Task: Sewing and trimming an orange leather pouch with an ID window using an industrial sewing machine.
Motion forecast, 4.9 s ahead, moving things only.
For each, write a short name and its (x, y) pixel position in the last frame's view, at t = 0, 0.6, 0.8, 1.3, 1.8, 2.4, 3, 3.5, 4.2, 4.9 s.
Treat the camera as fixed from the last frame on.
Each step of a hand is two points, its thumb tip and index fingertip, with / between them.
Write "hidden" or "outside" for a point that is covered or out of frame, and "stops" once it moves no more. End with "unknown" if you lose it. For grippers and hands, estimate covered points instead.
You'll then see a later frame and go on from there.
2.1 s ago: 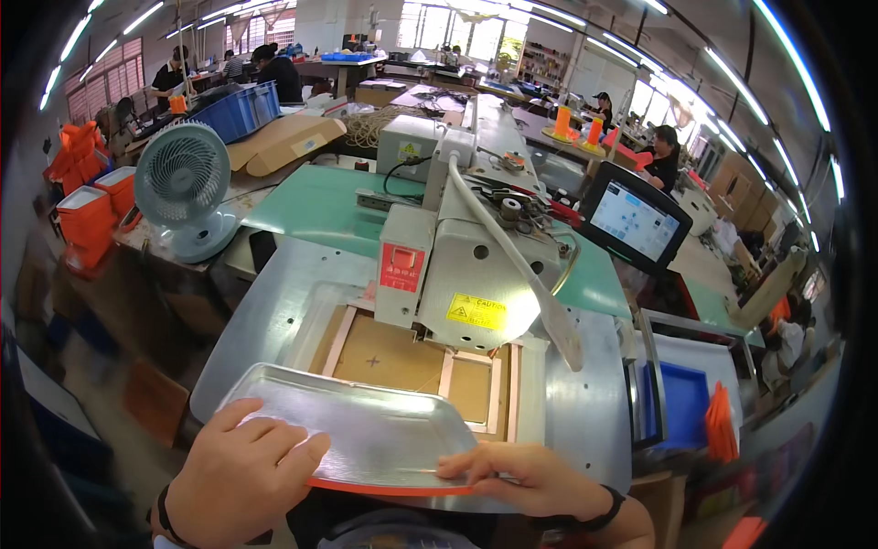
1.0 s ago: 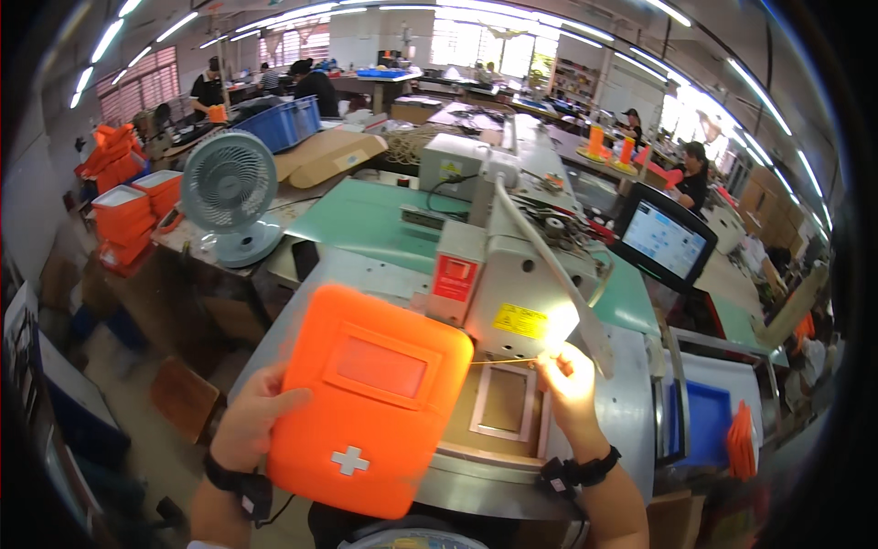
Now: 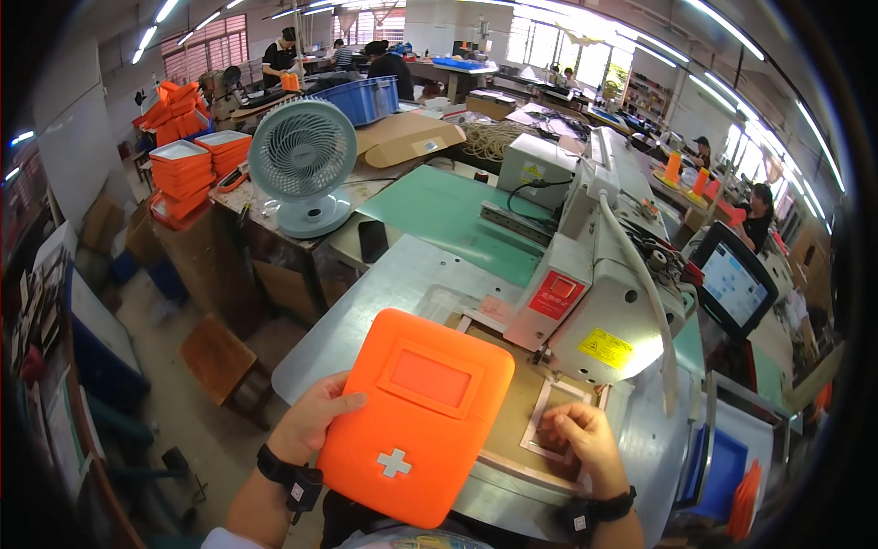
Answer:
orange pouch with white cross and ID window: (416, 417) (418, 416) (418, 416) (419, 417) (384, 399) (373, 352) (393, 359) (383, 359) stops
orange sewing thread: hidden hidden hidden hidden hidden hidden (659, 317) (580, 414) (596, 390) (593, 399)
left hand: (364, 397)/(380, 376) (368, 398)/(386, 378) (370, 399)/(386, 379) (371, 399)/(388, 379) (334, 393)/(342, 345) (367, 311)/(382, 284) (404, 359)/(417, 332) (543, 464)/(561, 436) (545, 466)/(563, 456) (545, 462)/(564, 453)
right hand: (554, 418)/(544, 419) (557, 418)/(548, 422) (557, 418)/(549, 421) (551, 427)/(544, 435) (546, 450)/(537, 441) (705, 345)/(704, 342) (669, 323)/(664, 328) (586, 447)/(589, 441) (631, 369)/(622, 353) (635, 359)/(633, 349)

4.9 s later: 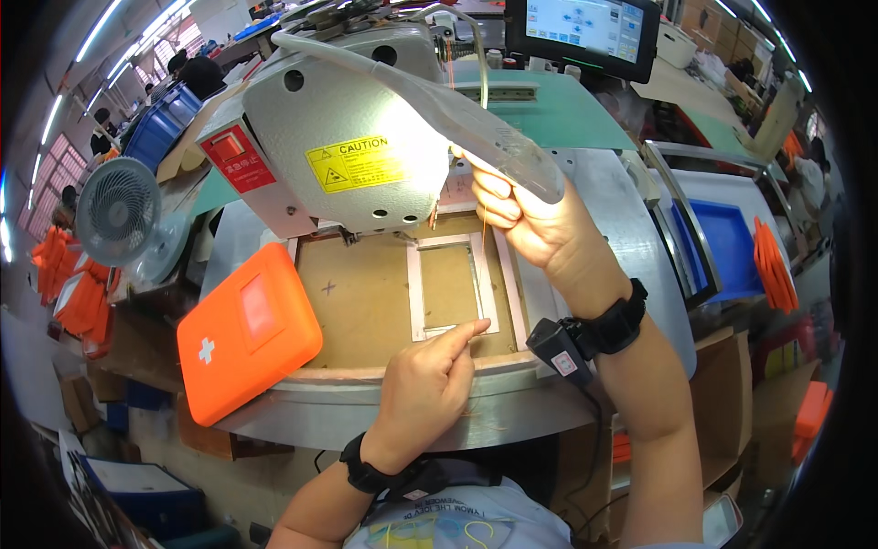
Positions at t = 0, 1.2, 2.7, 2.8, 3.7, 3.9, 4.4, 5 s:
orange sewing thread: (460, 240) (460, 260) (474, 172) (477, 170) (425, 149) (427, 151) (456, 144) (463, 272)
left hand: (462, 347)/(483, 322) (464, 349)/(482, 326) (479, 190)/(483, 180) (483, 193)/(487, 183) (488, 236)/(487, 244) (489, 236)/(485, 242) (525, 231)/(530, 223) (480, 351)/(495, 323)
right hand: (485, 159)/(470, 149) (453, 168)/(454, 144) (524, 196)/(516, 200) (525, 176)/(517, 181) (443, 144)/(453, 127) (444, 141)/(448, 130) (488, 145)/(483, 140) (448, 206)/(443, 217)

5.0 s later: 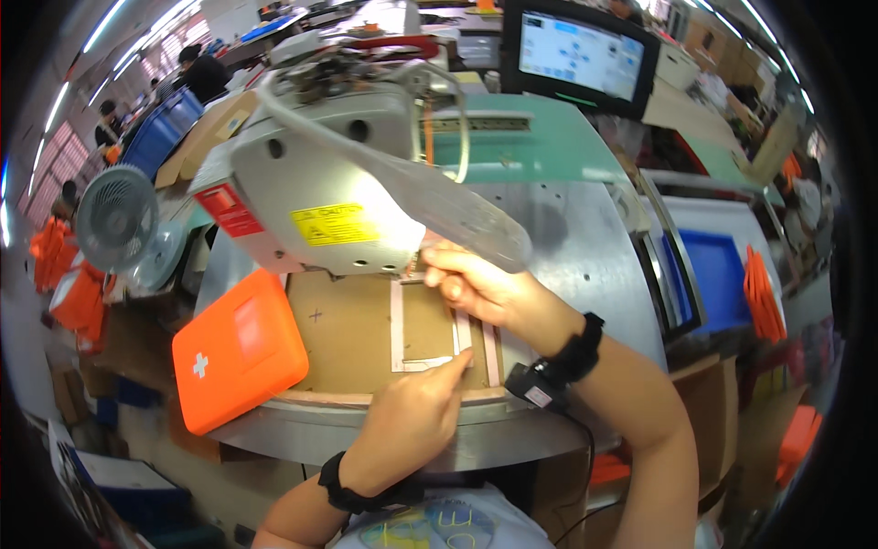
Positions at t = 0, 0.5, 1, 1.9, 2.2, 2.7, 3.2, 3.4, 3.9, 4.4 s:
red-handled thread snips: (395, 44) (395, 44) (395, 44) (395, 44) (395, 44) (375, 62) (604, 255) (525, 343) (481, 347) (457, 275)
orange sewing thread: (442, 309) (424, 332) (428, 353) (418, 328) (428, 323) (419, 319) (435, 310) (447, 332) (447, 340) (394, 281)
left hand: (454, 384)/(470, 358) (424, 412)/(438, 386) (424, 405)/(443, 381) (438, 396)/(464, 384) (494, 409)/(496, 399) (483, 390)/(477, 384) (465, 370)/(460, 368) (447, 355)/(445, 353) (441, 348)/(436, 348) (385, 289)/(383, 292)
right hand: (431, 244)/(427, 254) (409, 241)/(406, 248) (396, 264)/(393, 261) (515, 427)/(509, 422) (651, 319)/(645, 302) (399, 63)/(398, 55) (623, 262)/(602, 247) (525, 354)/(531, 334) (489, 353)/(512, 343) (430, 243)/(430, 249)

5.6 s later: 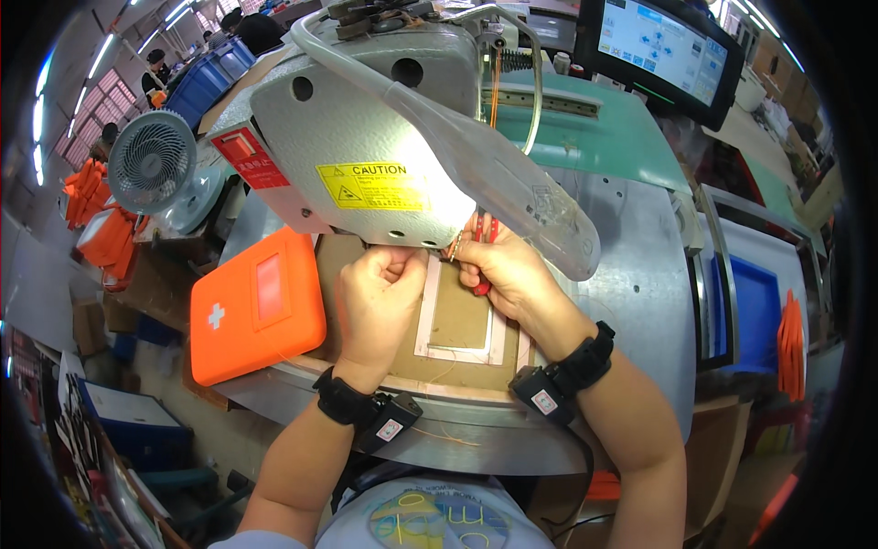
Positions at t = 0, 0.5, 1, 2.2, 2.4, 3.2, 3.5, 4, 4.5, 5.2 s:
red-handled thread snips: (483, 258) (482, 252) (502, 260) hidden hidden (555, 259) (505, 267) (499, 267) (495, 263) (637, 193)
orange sewing thread: (432, 255) (442, 254) (465, 270) (446, 276) (450, 281) (449, 264) (449, 261) (448, 259) (445, 260) hidden
left hand: (421, 253)/(420, 255) (431, 260)/(426, 253) (461, 292)/(468, 262) (437, 296)/(431, 301) (442, 297)/(436, 302) (441, 274)/(438, 287) (443, 266)/(441, 278) (441, 268)/(443, 273) (435, 273)/(433, 264) (445, 334)/(431, 341)
right hand: (450, 244)/(451, 235) (448, 245)/(456, 237) (473, 287)/(474, 283) (667, 132)/(670, 90) (691, 124)/(689, 86) (530, 203)/(525, 209) (466, 253)/(468, 238) (454, 255)/(456, 240) (469, 255)/(470, 250) (637, 199)/(626, 151)

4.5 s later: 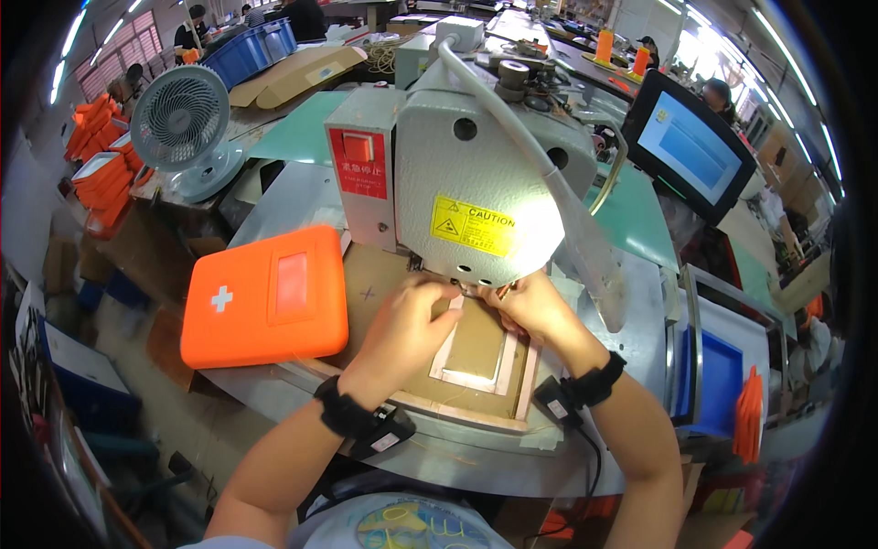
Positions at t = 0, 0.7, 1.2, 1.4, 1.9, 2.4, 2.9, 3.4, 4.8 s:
red-handled thread snips: (505, 305) (634, 269) hidden hidden hidden hidden hidden hidden hidden
orange sewing thread: (465, 294) hidden hidden hidden hidden hidden hidden hidden (444, 296)
left hand: (454, 304)/(452, 295) (454, 361)/(438, 365) (455, 358)/(433, 363) (453, 359)/(434, 364) (454, 358)/(434, 362) (456, 357)/(437, 363) (457, 354)/(439, 363) (457, 352)/(437, 361) (403, 297)/(406, 318)
right hand: (482, 293)/(483, 289) (638, 272)/(638, 231) (699, 237)/(705, 208) (696, 237)/(701, 202) (649, 180)/(646, 131) (659, 178)/(654, 132) (661, 183)/(656, 137) (661, 182)/(659, 140) (473, 300)/(472, 281)

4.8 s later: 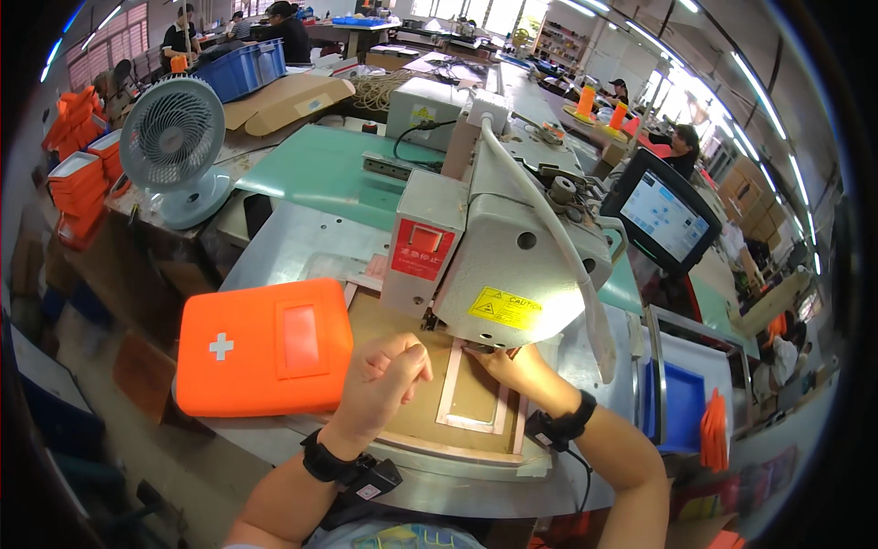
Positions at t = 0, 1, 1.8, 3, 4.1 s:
red-handled thread snips: hidden hidden (618, 167) (589, 182) (589, 182)
dark metal trimming snips: hidden hidden hidden (624, 332) (695, 390)
left hand: (422, 355)/(425, 373) (369, 287)/(366, 301) unknown
right hand: (464, 349)/(463, 331) (562, 429)/(545, 399) (613, 181)/(614, 160) (623, 344)/(622, 334) (697, 389)/(692, 371)

